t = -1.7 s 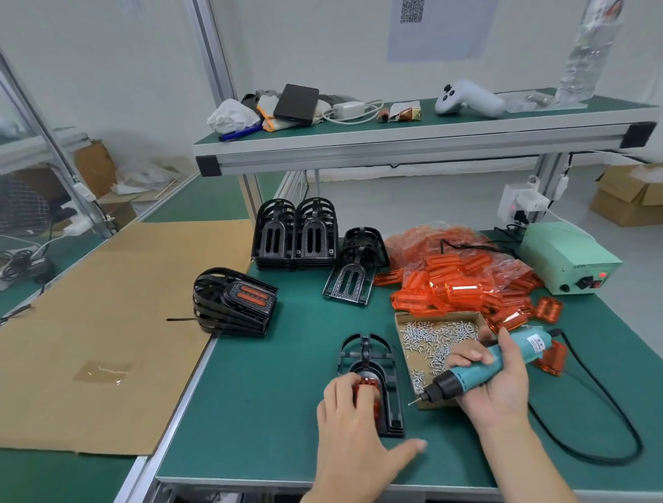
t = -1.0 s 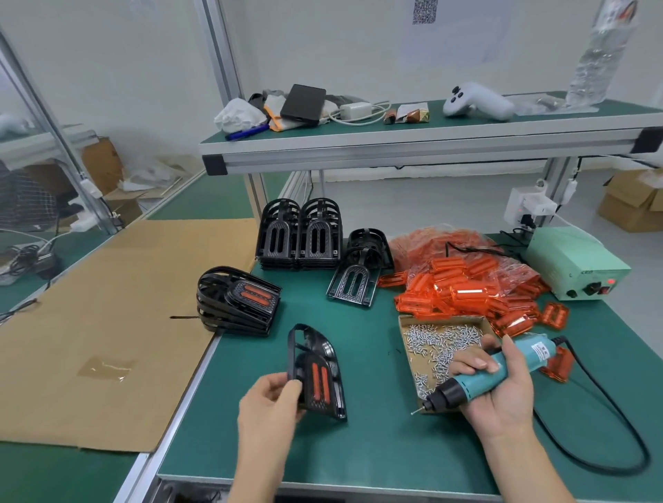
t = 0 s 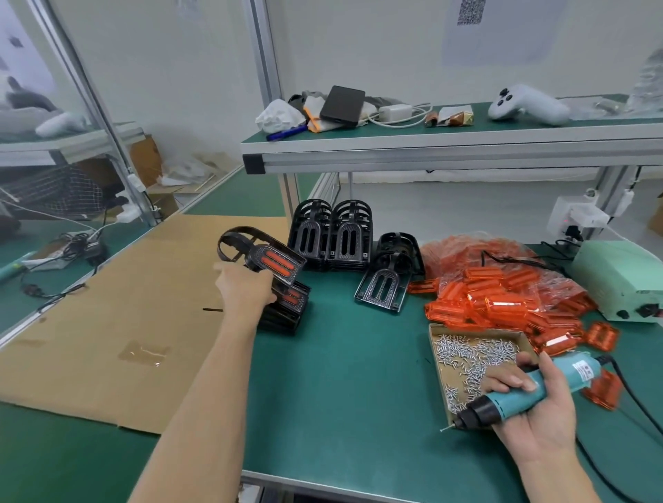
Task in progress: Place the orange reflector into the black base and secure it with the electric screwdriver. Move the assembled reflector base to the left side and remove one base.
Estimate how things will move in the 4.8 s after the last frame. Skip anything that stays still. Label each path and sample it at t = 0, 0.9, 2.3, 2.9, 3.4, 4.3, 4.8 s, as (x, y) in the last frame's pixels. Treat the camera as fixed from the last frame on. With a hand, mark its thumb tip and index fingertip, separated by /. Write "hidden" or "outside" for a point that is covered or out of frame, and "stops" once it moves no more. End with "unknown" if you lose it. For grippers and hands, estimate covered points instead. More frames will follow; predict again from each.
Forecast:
black base with orange reflector: (263, 257) (274, 285) (279, 284) stops
black slotted plastic base: (385, 282) (385, 282) (395, 294) (388, 381) (395, 385) stops
left hand: (259, 280)/(232, 267) (277, 306)/(224, 290) (398, 308)/(394, 309) (362, 380)/(377, 390) (384, 362)/(370, 351) (448, 327)/(453, 316) (452, 318)/(454, 320)

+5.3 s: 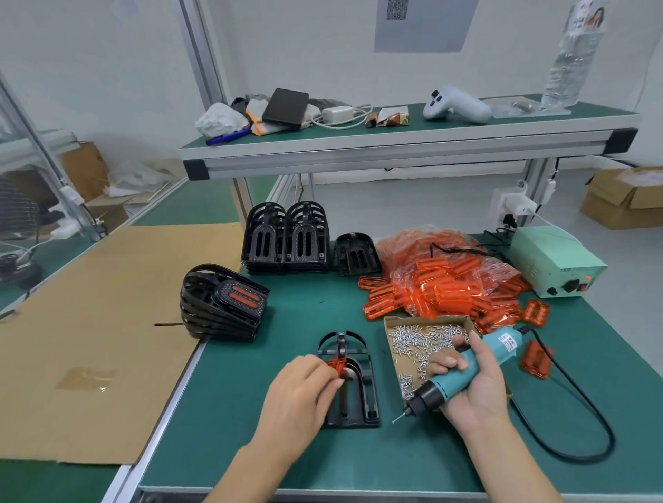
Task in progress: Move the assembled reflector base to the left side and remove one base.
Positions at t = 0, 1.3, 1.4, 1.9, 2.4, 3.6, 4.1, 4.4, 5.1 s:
orange reflector: (336, 367) (345, 393) (345, 393) (342, 390) (344, 397) (348, 394) (348, 395) (349, 395) (341, 390)
left hand: (337, 379)/(333, 382) (351, 412)/(353, 406) (351, 412)/(352, 404) (357, 404)/(337, 381) (343, 411)/(328, 406) (355, 420)/(353, 411) (342, 401)/(349, 395) (353, 403)/(356, 397) (401, 349)/(403, 338)

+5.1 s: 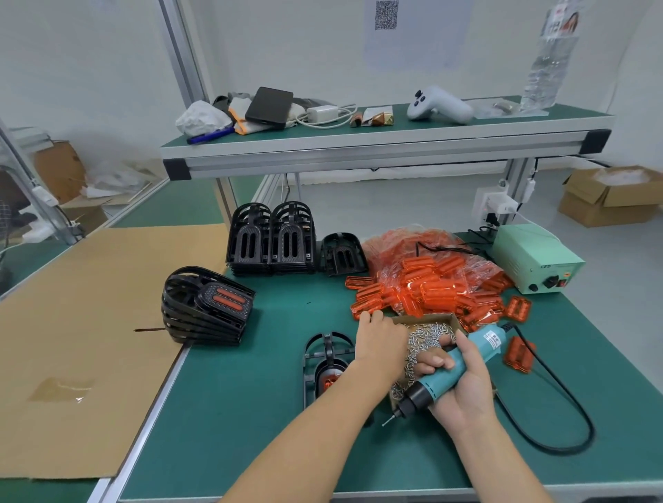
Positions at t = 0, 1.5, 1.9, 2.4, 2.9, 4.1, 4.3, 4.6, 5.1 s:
teal electric screwdriver: (456, 368) (453, 359) (451, 357) (425, 325) (359, 296) (326, 304) (333, 302) (330, 305) (328, 307)
left hand: (388, 348)/(390, 337) (359, 396)/(365, 401) (358, 397)/(364, 412) (338, 386)/(345, 397) (336, 374)/(336, 371) (333, 379)/(330, 374) (340, 400)/(337, 392) (350, 419)/(338, 403) (351, 422)/(339, 403)
right hand: (452, 330)/(445, 343) (453, 322)/(445, 336) (449, 321)/(441, 337) (411, 293)/(404, 310) (335, 281)/(335, 296) (297, 298)/(311, 319) (304, 298)/(316, 318) (302, 301)/(314, 320) (299, 306)/(312, 323)

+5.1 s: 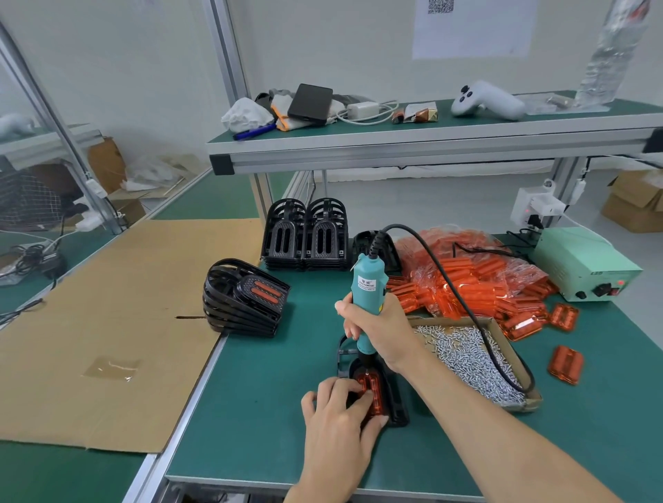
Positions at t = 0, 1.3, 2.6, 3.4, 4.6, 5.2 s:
teal electric screwdriver: (368, 305) (502, 369) (489, 353) (442, 321) (387, 332) (378, 335)
left hand: (386, 420)/(373, 401) (435, 347)/(433, 337) (394, 401)/(400, 414) (379, 405)/(379, 400) (375, 413)/(372, 410) (374, 416)/(370, 410)
right hand: (339, 302)/(351, 319) (499, 331)/(492, 343) (487, 315)/(477, 329) (408, 304)/(415, 315) (356, 318)/(363, 338) (344, 328)/(360, 354)

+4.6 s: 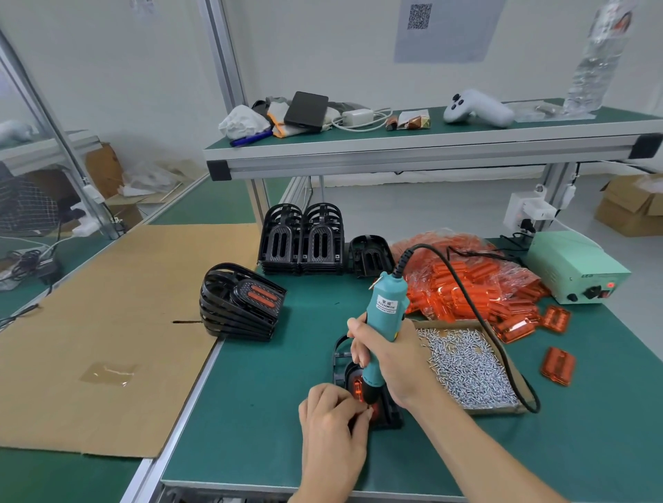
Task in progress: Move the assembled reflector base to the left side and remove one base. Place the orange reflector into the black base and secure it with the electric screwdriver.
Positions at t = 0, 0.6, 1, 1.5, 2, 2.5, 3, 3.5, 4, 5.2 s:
teal electric screwdriver: (381, 334) (372, 338) (371, 338) (372, 339) (409, 316) (497, 370) (496, 373) (494, 371) stops
black slotted plastic base: (366, 382) (366, 382) (366, 382) (366, 382) (366, 382) (366, 382) (363, 376) (308, 370) (303, 389) (218, 353)
orange reflector: (363, 395) (363, 395) (363, 395) (363, 395) (363, 395) (363, 395) (362, 380) (310, 380) (305, 398) (229, 354)
left hand: (371, 415)/(367, 412) (369, 419)/(365, 413) (370, 424)/(365, 415) (372, 424)/(363, 415) (372, 423)/(364, 413) (369, 420)/(368, 415) (409, 426)/(374, 400) (292, 378)/(291, 378) (274, 421)/(275, 435) (222, 379)/(208, 383)
right hand: (350, 321)/(358, 340) (339, 330)/(355, 356) (337, 331)/(353, 356) (338, 335)/(354, 357) (379, 303)/(375, 314) (496, 333)/(485, 344) (498, 338)/(485, 347) (493, 336)/(483, 347) (490, 334)/(480, 346) (485, 331)/(474, 344)

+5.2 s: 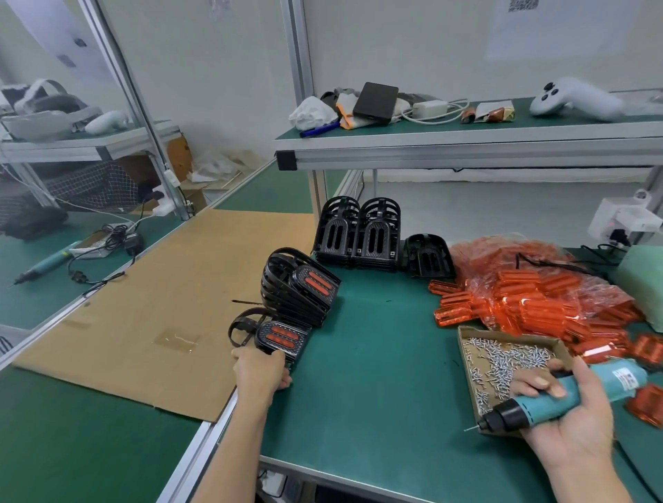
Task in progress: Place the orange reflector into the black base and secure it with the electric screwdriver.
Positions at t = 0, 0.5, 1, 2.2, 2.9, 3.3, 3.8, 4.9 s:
black slotted plastic base: (377, 232) (377, 232) (377, 232) (380, 227) (393, 226) (382, 310) (399, 392) (409, 411)
left hand: (274, 360)/(260, 362) (276, 350)/(261, 359) (394, 286)/(391, 275) (397, 254)/(363, 231) (398, 247)/(388, 242) (378, 321)/(370, 315) (376, 398)/(384, 388) (441, 317)/(440, 305)
right hand: (562, 351)/(547, 363) (562, 353)/(549, 364) (563, 354)/(552, 367) (586, 366)/(554, 369) (572, 360)/(548, 369) (559, 356)/(546, 367) stops

